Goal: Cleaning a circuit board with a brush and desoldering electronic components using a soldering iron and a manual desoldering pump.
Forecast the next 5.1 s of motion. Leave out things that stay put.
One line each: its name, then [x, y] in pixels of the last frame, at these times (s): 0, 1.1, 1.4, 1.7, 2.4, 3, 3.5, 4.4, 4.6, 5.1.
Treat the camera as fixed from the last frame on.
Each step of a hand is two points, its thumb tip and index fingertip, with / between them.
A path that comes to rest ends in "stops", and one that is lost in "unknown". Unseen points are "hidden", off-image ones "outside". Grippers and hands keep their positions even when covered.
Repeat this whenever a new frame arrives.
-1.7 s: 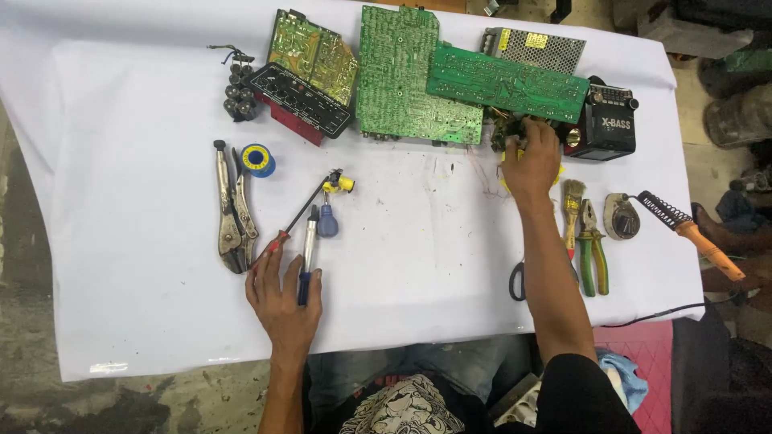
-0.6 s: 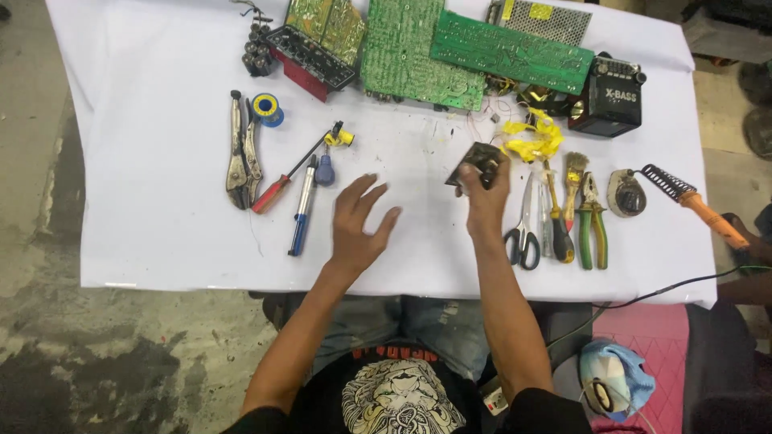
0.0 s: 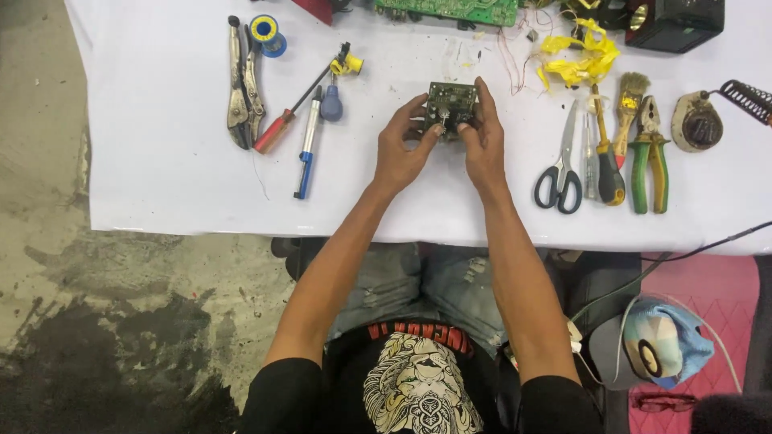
small dark green circuit board: [451, 107] [446, 109] [439, 123] [441, 122] [443, 121] [443, 121] [443, 121] [443, 121] [443, 121] [449, 111]
wooden paintbrush with red tip: [626, 117] [626, 117] [626, 117] [626, 117] [626, 117] [627, 123] [628, 124] [635, 149] [531, 113] [530, 90]
left hand: [441, 127]/[425, 95] [441, 131]/[423, 99] [444, 129]/[432, 107] [443, 139]/[427, 114] [410, 260]/[400, 239] [409, 260]/[399, 246] [409, 262]/[401, 250] [450, 179]/[426, 128] [452, 154]/[430, 90] [448, 138]/[449, 82]
right hand: [459, 130]/[476, 82] [464, 124]/[475, 89] [467, 122]/[464, 117] [475, 124]/[483, 101] [624, 180]/[639, 167] [622, 154]/[626, 149] [618, 158]/[626, 155] [665, 144]/[688, 135] [558, 100]/[565, 94] [489, 85]/[506, 78]

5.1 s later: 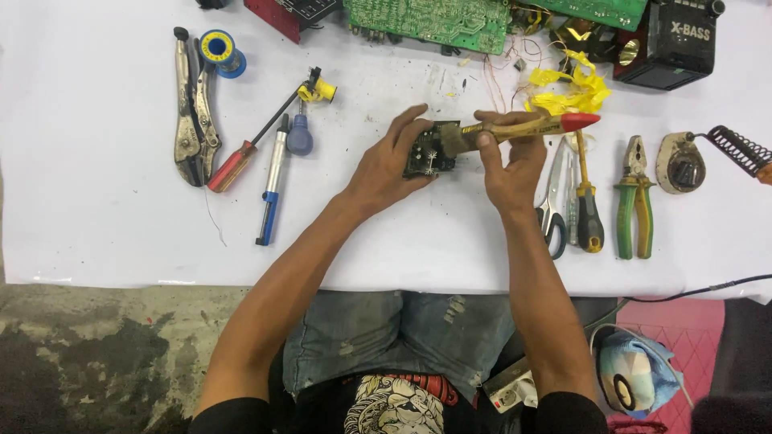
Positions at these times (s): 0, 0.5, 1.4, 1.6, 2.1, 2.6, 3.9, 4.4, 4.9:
small dark green circuit board: [432, 148] [434, 141] [441, 134] [442, 136] [442, 134] [443, 137] [436, 139] stops
wooden paintbrush with red tip: [519, 129] [513, 131] [478, 168] [507, 150] [482, 160] [496, 151] [513, 151] [495, 153] [515, 151]
left hand: [430, 178]/[433, 122] [427, 149]/[411, 96] [428, 148]/[432, 107] [429, 148]/[432, 108] [428, 147]/[432, 107] [429, 147]/[431, 110] [414, 130]/[426, 111] [423, 134]/[424, 110] [424, 136]/[423, 114]
right hand: [478, 132]/[497, 124] [488, 129]/[496, 122] [449, 154]/[451, 147] [484, 135]/[485, 132] [460, 148]/[461, 144] [468, 140]/[474, 134] [483, 140]/[489, 131] [469, 143]/[476, 136] [490, 137]/[494, 129]

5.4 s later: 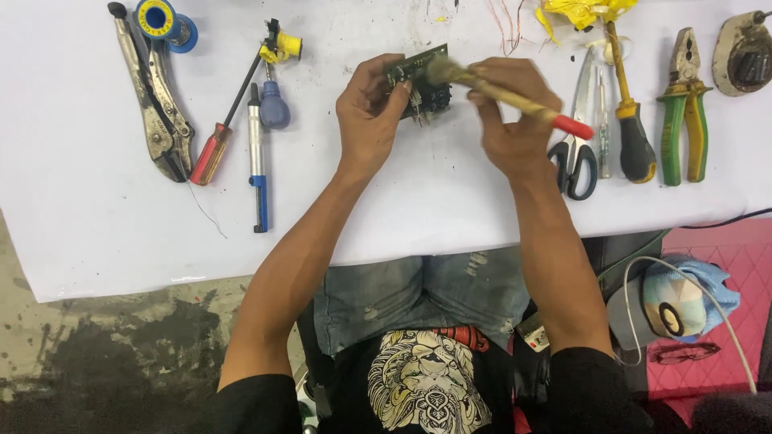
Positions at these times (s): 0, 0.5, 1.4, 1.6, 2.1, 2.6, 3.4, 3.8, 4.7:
small dark green circuit board: [419, 83] [418, 81] [406, 77] [404, 74] [394, 66] [395, 65] [391, 63] [405, 70] [402, 65]
wooden paintbrush with red tip: [509, 98] [501, 86] [511, 93] [511, 83] [468, 129] [435, 143] [467, 132] [466, 110] [525, 91]
left hand: [406, 83]/[401, 59] [406, 82]/[401, 58] [396, 77]/[388, 55] [392, 76]/[383, 56] [384, 73]/[370, 66] [383, 72]/[372, 58] [380, 72]/[377, 53] [390, 84]/[392, 59] [385, 75]/[383, 52]
right hand: [471, 85]/[477, 72] [467, 79]/[472, 66] [468, 90]/[477, 80] [472, 75]/[483, 66] [432, 123]/[440, 99] [408, 123]/[409, 115] [440, 114]/[435, 108] [437, 96]/[438, 83] [487, 76]/[495, 53]

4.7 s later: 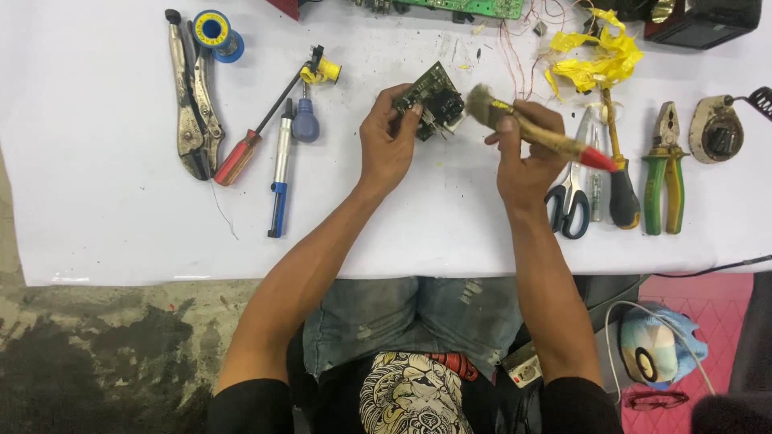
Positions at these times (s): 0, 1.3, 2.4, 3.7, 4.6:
wooden paintbrush with red tip: [539, 135] [554, 138] [494, 142] [484, 154] [454, 173]
left hand: [414, 106]/[415, 87] [410, 119]/[424, 93] [415, 120]/[431, 92] [423, 110]/[433, 86] [421, 124]/[433, 84]
right hand: [507, 118]/[516, 100] [524, 119]/[539, 105] [468, 121]/[472, 111] [461, 143]/[461, 133] [433, 159]/[431, 147]

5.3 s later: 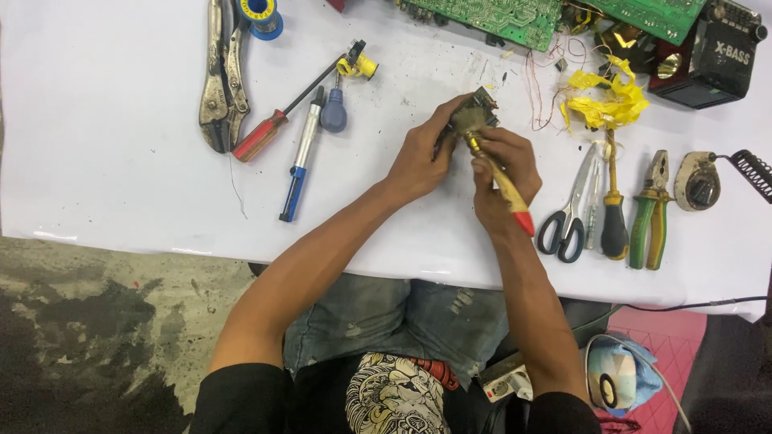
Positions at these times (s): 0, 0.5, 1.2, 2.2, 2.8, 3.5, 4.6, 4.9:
small dark green circuit board: [473, 113] [469, 113] [458, 118] [443, 104] [443, 103] [442, 105] [450, 106] [452, 109]
wooden paintbrush with red tip: [495, 172] [503, 174] [499, 182] [485, 181] [474, 179] [528, 164] [491, 179] [489, 176]
left hand: [453, 137]/[470, 101] [460, 117]/[465, 99] [448, 108]/[453, 101] [427, 104]/[424, 94] [425, 102]/[424, 92] [426, 103]/[426, 96] [433, 112]/[431, 105] [439, 114]/[443, 101]
right hand: [477, 160]/[487, 143] [486, 161]/[486, 137] [478, 183]/[483, 149] [469, 165]/[469, 146] [454, 160]/[460, 151] [513, 142]/[513, 129] [476, 151]/[463, 147] [470, 153]/[462, 147]

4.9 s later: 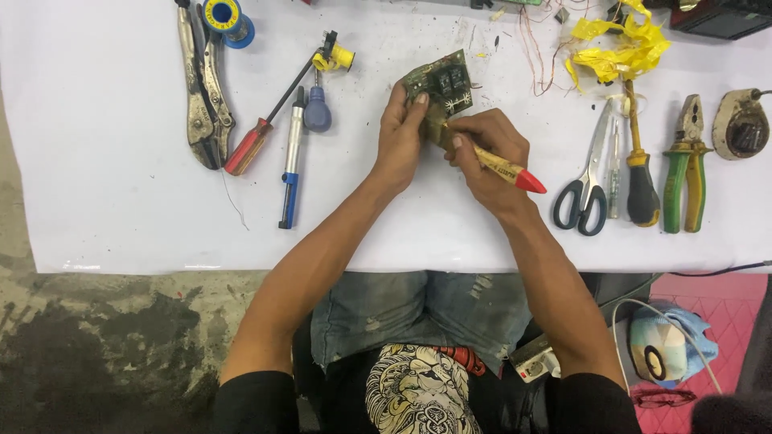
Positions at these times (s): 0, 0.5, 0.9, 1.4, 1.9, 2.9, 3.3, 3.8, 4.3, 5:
small dark green circuit board: [439, 87] [465, 92] [470, 93] [470, 96] [471, 98] [476, 106] stops
wooden paintbrush with red tip: [482, 156] [498, 146] [488, 157] [487, 168] [521, 153] [565, 121] [564, 125] [527, 147] [510, 150] [478, 168]
left hand: [425, 95]/[429, 80] [443, 109]/[454, 73] [441, 116]/[459, 72] [449, 109]/[463, 73] [449, 110]/[463, 77] [446, 115]/[471, 93] [449, 111]/[475, 88] [447, 113]/[470, 88] [446, 114]/[467, 88] [443, 122]/[468, 90]
right hand: [459, 134]/[450, 129] [480, 121]/[485, 110] [473, 126]/[479, 121] [466, 140]/[465, 132] [484, 133]/[484, 124] [542, 113]/[546, 103] [539, 118]/[546, 108] [504, 134]/[508, 131] [484, 135]/[493, 132] [464, 152]/[468, 147]

